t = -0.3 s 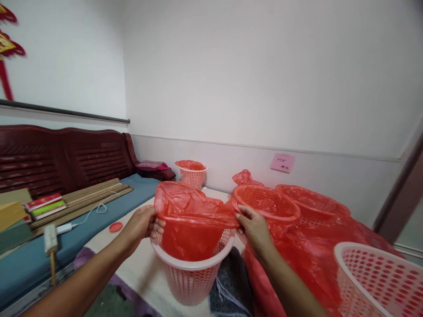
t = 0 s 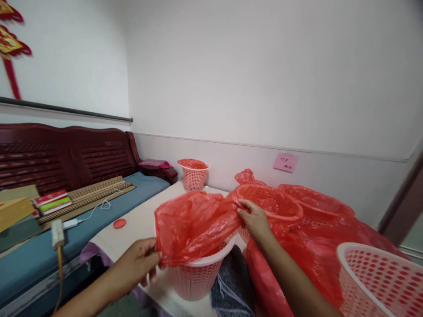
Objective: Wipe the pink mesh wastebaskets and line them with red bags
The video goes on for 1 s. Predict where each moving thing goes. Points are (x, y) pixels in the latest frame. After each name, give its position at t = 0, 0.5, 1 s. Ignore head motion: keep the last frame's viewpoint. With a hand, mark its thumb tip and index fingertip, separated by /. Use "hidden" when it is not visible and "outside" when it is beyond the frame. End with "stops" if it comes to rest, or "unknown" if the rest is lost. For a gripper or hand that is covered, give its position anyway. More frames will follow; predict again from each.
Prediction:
red plastic bag: (195, 227) (192, 228) (203, 271)
pink mesh wastebasket: (194, 261) (194, 261) (206, 276)
left hand: (165, 255)/(163, 259) (158, 205)/(160, 207) (155, 237)/(158, 234)
right hand: (239, 208)/(235, 201) (232, 232)/(228, 223) (255, 266)/(260, 241)

